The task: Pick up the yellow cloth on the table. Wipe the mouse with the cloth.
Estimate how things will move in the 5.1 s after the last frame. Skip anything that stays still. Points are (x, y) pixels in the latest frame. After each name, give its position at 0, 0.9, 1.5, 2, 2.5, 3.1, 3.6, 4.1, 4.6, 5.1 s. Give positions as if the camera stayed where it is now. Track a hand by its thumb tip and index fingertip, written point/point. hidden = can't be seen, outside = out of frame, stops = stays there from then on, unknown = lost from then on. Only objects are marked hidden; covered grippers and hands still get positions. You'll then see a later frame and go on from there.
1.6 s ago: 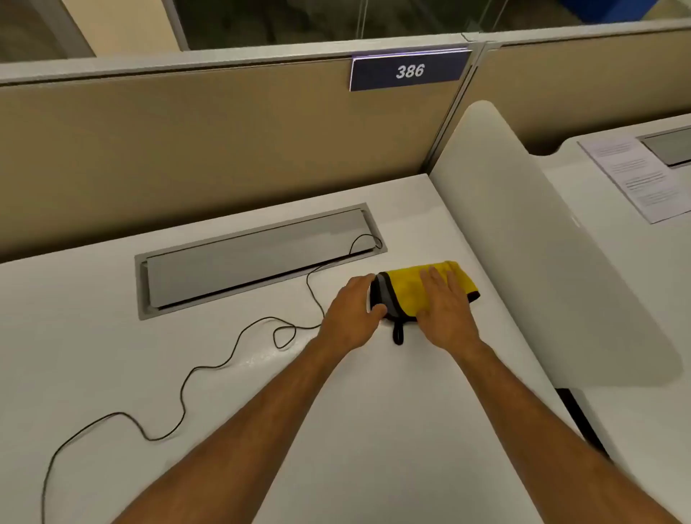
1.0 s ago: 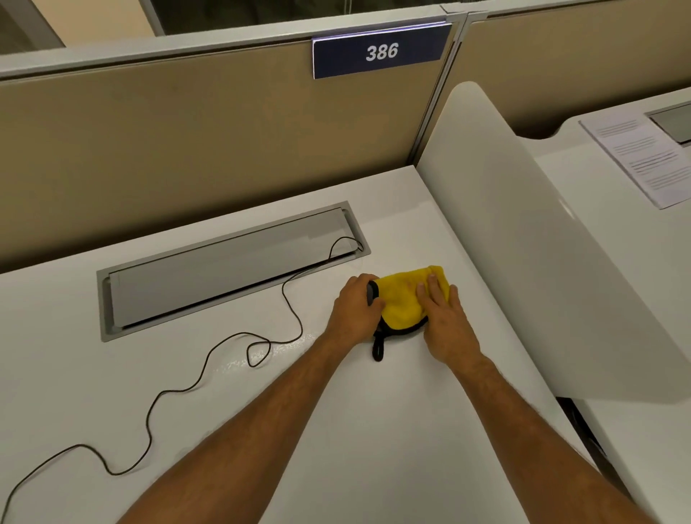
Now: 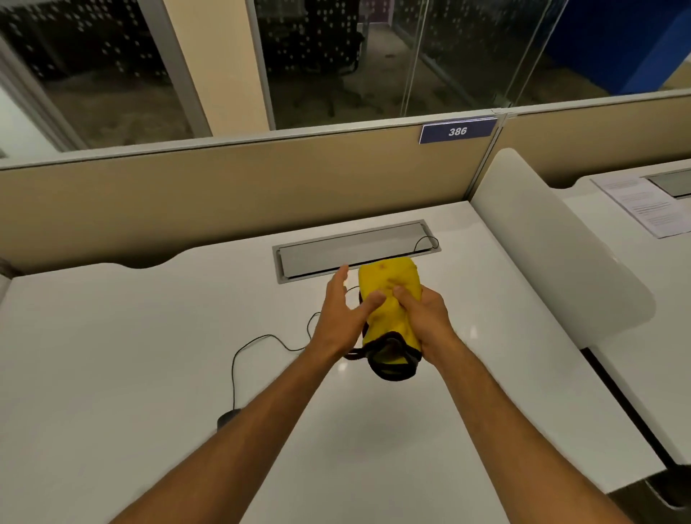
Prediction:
yellow cloth with black trim: (390, 313) (263, 397) (253, 416) (275, 426) (278, 434) (271, 435) (280, 468) (268, 433) (280, 455) (272, 448)
left hand: (384, 293)/(353, 266) (245, 364)/(238, 350) (223, 404)/(226, 386) (233, 475)/(213, 405) (238, 474)/(220, 410) stops
right hand: (396, 281)/(399, 285) (266, 353)/(289, 332) (239, 384)/(240, 369) (258, 403)/(261, 386) (262, 413)/(263, 398) (270, 443)/(250, 408) (266, 482)/(245, 450) (267, 444)/(243, 408) (280, 456)/(263, 417) (268, 469)/(242, 432)

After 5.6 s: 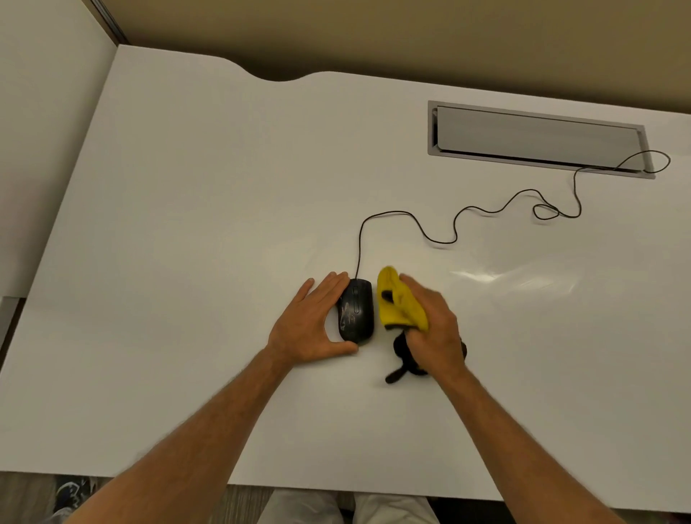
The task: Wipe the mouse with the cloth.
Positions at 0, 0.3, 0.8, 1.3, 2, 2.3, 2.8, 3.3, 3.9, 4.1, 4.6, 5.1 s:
yellow cloth with black trim: (411, 321) (397, 310) (410, 374) (393, 315) (407, 379) (402, 373) (354, 355) (273, 305) (294, 286) (298, 291) (299, 318) (285, 285)
left hand: (362, 345)/(343, 275) (362, 345)/(343, 275) (362, 346)/(343, 276) (362, 344)/(343, 275) (362, 346)/(344, 276) (360, 344)/(341, 270) (357, 332)/(362, 319) (262, 290)/(268, 274) (295, 307)/(324, 258) (305, 318)/(336, 275) (302, 341)/(340, 313) (293, 305)/(316, 262)
right hand: (410, 318)/(409, 277) (392, 306)/(372, 271) (392, 375)/(374, 358) (387, 327)/(374, 279) (377, 397)/(366, 358) (397, 360)/(397, 341) (366, 306)/(359, 297) (364, 324)/(378, 284) (350, 340)/(367, 276) stops

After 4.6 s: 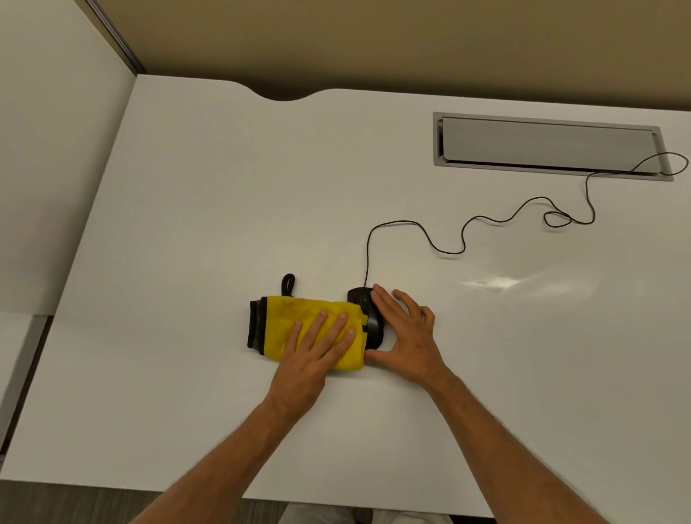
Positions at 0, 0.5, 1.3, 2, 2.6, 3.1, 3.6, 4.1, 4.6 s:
yellow cloth with black trim: (309, 332) (295, 300) (311, 327) (318, 308) (317, 289) (315, 300) (313, 351) (329, 330) (318, 348)
left hand: (313, 355)/(349, 327) (303, 320)/(324, 277) (315, 353)/(356, 330) (322, 329)/(357, 295) (325, 307)/(354, 266) (325, 324)/(354, 281) (320, 381)/(354, 359) (332, 358)/(365, 320) (322, 380)/(359, 348)
right hand: (354, 350)/(373, 292) (358, 351)/(375, 290) (354, 350)/(376, 289) (359, 350)/(384, 284) (359, 350)/(385, 284) (358, 350)/(385, 284) (356, 346)/(383, 284) (360, 336)/(383, 284) (361, 345)/(385, 284)

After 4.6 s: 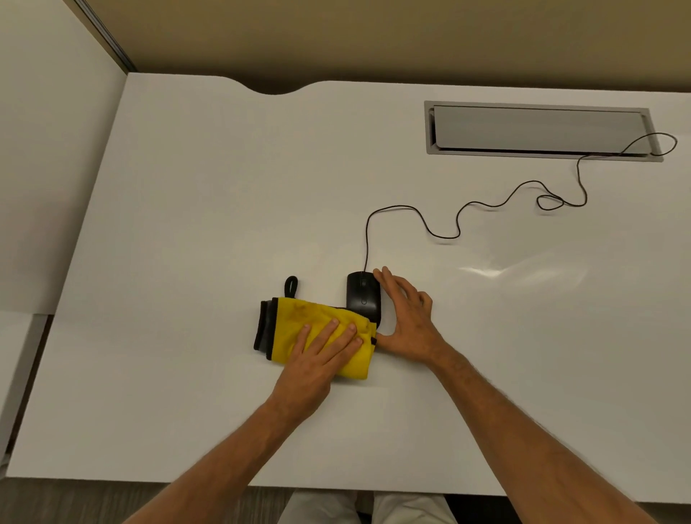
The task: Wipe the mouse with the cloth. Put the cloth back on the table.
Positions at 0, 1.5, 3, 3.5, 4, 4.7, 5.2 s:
yellow cloth with black trim: (317, 337) (306, 293) (305, 339) (350, 326) (530, 298) outside outside
left hand: (322, 369)/(358, 336) (311, 318)/(348, 283) (317, 350)/(338, 321) (344, 314)/(352, 281) (483, 290)/(495, 263) outside/(690, 156) outside
right hand: (359, 333)/(381, 272) (359, 335)/(379, 273) (358, 331)/(383, 269) (392, 311)/(376, 295) (612, 268)/(641, 224) outside outside

